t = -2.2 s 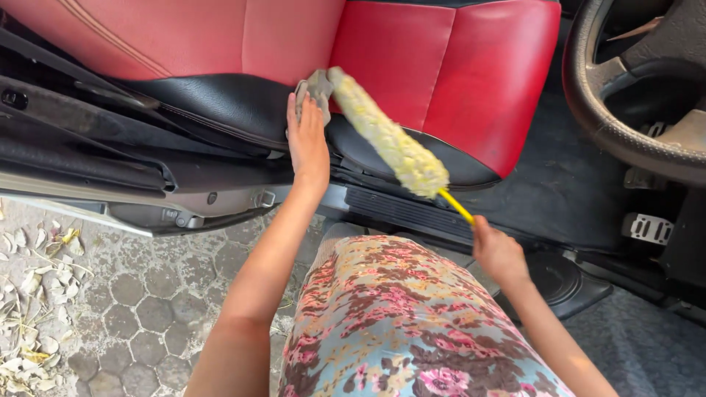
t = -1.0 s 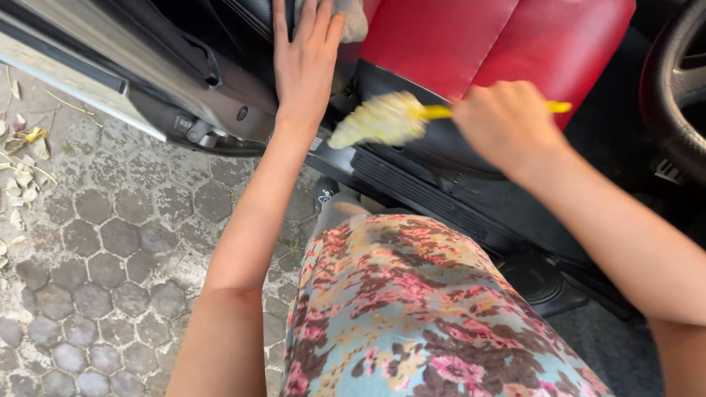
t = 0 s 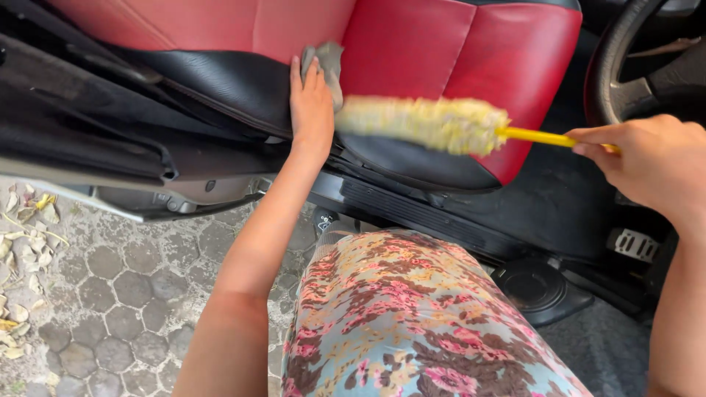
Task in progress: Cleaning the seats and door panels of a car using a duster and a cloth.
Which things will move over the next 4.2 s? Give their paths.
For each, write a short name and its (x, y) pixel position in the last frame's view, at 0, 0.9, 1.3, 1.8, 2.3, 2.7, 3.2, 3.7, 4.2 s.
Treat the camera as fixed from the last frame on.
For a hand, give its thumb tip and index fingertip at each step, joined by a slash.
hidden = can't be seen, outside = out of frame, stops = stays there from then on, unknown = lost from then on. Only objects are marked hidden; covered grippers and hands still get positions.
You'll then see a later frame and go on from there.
yellow fluffy duster: (469, 125) (481, 77) (511, 58) (458, 62) (427, 7) outside (461, 39) (537, 69) (535, 76)
gray cleaning cloth: (324, 72) (365, 93) (372, 92) (394, 78) (382, 11) (390, 7) (411, 31) (373, 19) (379, 39)
left hand: (325, 101)/(321, 75) (371, 115)/(367, 92) (378, 118)/(378, 92) (394, 108)/(402, 81) (390, 40)/(394, 16) (396, 32)/(399, 8) (413, 57)/(420, 32) (382, 43)/(382, 16) (385, 68)/(392, 41)
right hand: (581, 149)/(574, 138) (478, 171)/(482, 169) (517, 157)/(522, 155) (485, 160)/(488, 160) (441, 103)/(448, 105) (450, 92)/(456, 94) (455, 131)/(465, 127) (489, 150)/(492, 154) (509, 170)/(512, 173)

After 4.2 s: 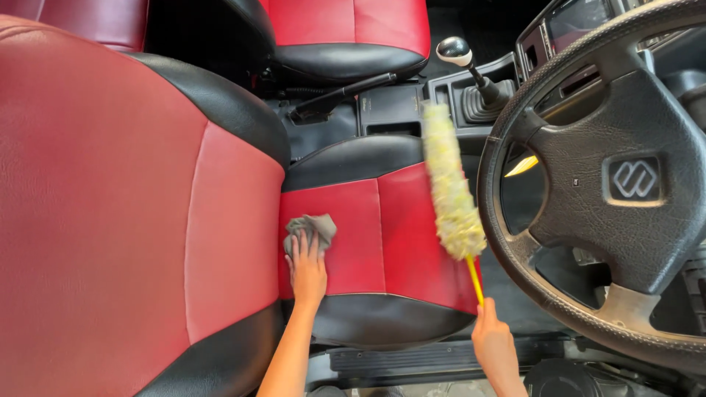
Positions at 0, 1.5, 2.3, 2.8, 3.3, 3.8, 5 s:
yellow fluffy duster: (457, 212) (348, 189) (331, 124) (309, 130) (338, 96) (385, 36) (425, 110)
gray cleaning cloth: (310, 235) (316, 201) (177, 110) (184, 101) (269, 135) hidden (338, 164)
left hand: (326, 255)/(322, 231) (311, 220)/(310, 206) (182, 164)/(174, 133) (210, 129)/(192, 106) (275, 142)/(264, 133) (180, 131)/(158, 129) (327, 174)/(318, 167)
right hand: (478, 310)/(482, 308) (402, 264)/(406, 261) (371, 179)/(376, 179) (344, 185)/(350, 183) (366, 147)/(373, 148) (400, 87)/(405, 87) (438, 172)/(442, 175)

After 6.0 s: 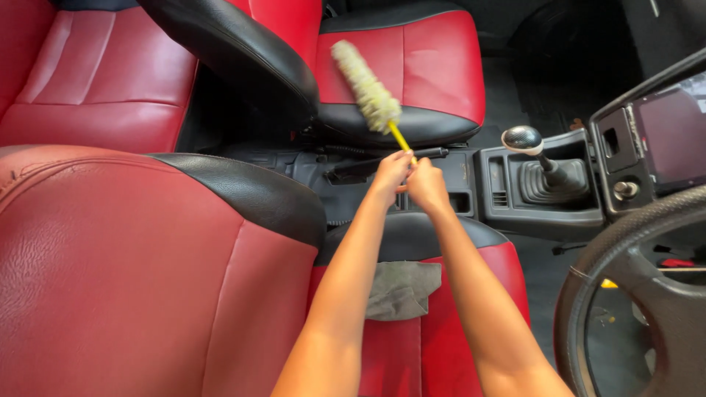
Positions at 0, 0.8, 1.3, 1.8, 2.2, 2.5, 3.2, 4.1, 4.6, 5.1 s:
yellow fluffy duster: (377, 106) (436, 85) (451, 89) (347, 68) (315, 12) outside outside (298, 34) outside (297, 0)
left hand: (411, 153)/(415, 154) (419, 157)/(423, 163) (423, 157)/(420, 170) (356, 115)/(365, 121) (314, 87)/(325, 84) (298, 64)/(312, 66) (284, 66)/(300, 67) (297, 93)/(309, 109) (305, 53)/(316, 65) (348, 87)/(357, 98)
right hand: (412, 165)/(415, 170) (403, 157)/(397, 163) (408, 157)/(404, 162) (353, 125)/(346, 128) (299, 103)/(296, 106) (288, 73)/(284, 76) (279, 71)/(271, 76) (289, 106)/(289, 123) (296, 64)/(293, 74) (342, 88)/(339, 97)

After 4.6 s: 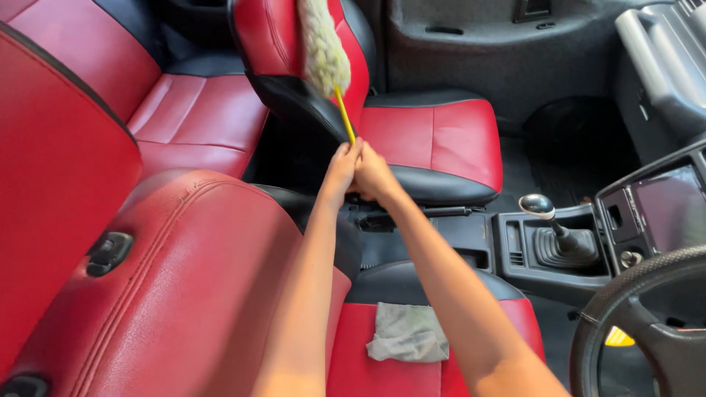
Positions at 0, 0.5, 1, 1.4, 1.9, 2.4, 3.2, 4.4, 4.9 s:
yellow fluffy duster: (328, 66) (352, 99) (473, 143) (455, 145) (473, 230) (516, 292) (453, 331) outside outside
gray cleaning cloth: (408, 333) (408, 333) (408, 333) (408, 333) (408, 333) (408, 333) (408, 333) outside outside
left hand: (356, 139)/(363, 148) (387, 166)/(394, 174) (403, 204)/(408, 204) (398, 208)/(406, 209) (403, 275)/(411, 275) (421, 333)/(428, 331) (400, 382)/(410, 377) outside outside
right hand: (350, 148)/(345, 155) (384, 167)/(380, 173) (493, 202)/(496, 207) (479, 207)/(484, 209) (506, 327)/(508, 326) outside outside outside outside

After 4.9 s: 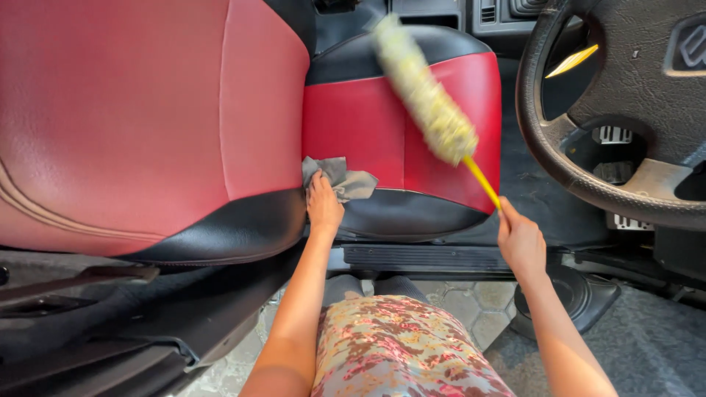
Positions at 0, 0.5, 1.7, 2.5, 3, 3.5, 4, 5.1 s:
yellow fluffy duster: (442, 121) (446, 135) (432, 52) (435, 17) (476, 15) (462, 23) (418, 90) (389, 145)
gray cleaning cloth: (336, 181) (332, 182) (361, 116) (364, 97) (363, 93) (363, 91) (353, 136) (323, 160)
left hand: (335, 197)/(326, 180) (354, 201)/(334, 169) (374, 121)/(367, 93) (380, 110)/(373, 70) (381, 109)/(370, 61) (382, 109)/(371, 62) (373, 157)/(360, 113) (340, 160)/(321, 139)
right hand: (496, 216)/(496, 198) (501, 234)/(500, 215) (476, 137)/(478, 127) (454, 100)/(459, 95) (468, 100)/(473, 95) (463, 111)/(465, 108) (437, 186)/(442, 177) (428, 243)/(433, 236)

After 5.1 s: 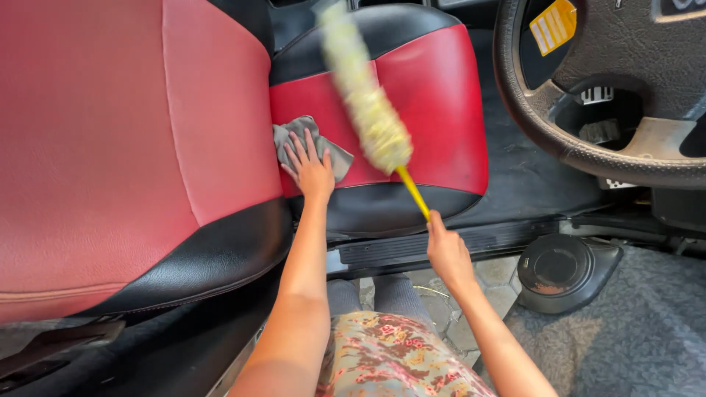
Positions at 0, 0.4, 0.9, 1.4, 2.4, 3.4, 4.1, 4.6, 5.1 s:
yellow fluffy duster: (378, 126) (474, 101) (432, 120) (366, 155) (445, 37) outside outside outside outside
gray cleaning cloth: (311, 152) (339, 192) (321, 177) (309, 174) (322, 95) (320, 79) stops
left hand: (328, 150)/(305, 129) (355, 200)/(346, 174) (336, 184)/(327, 158) (326, 177)/(312, 153) (344, 110)/(327, 82) (316, 32)/(327, 36) (307, 10)/(316, 9) (309, 9)/(311, 0) (312, 27)/(311, 17)
right hand: (433, 225)/(436, 216) (479, 214)/(481, 207) (472, 225)/(474, 216) (435, 245)/(437, 235) (440, 143)/(445, 139) (370, 17)/(376, 18) outside outside outside

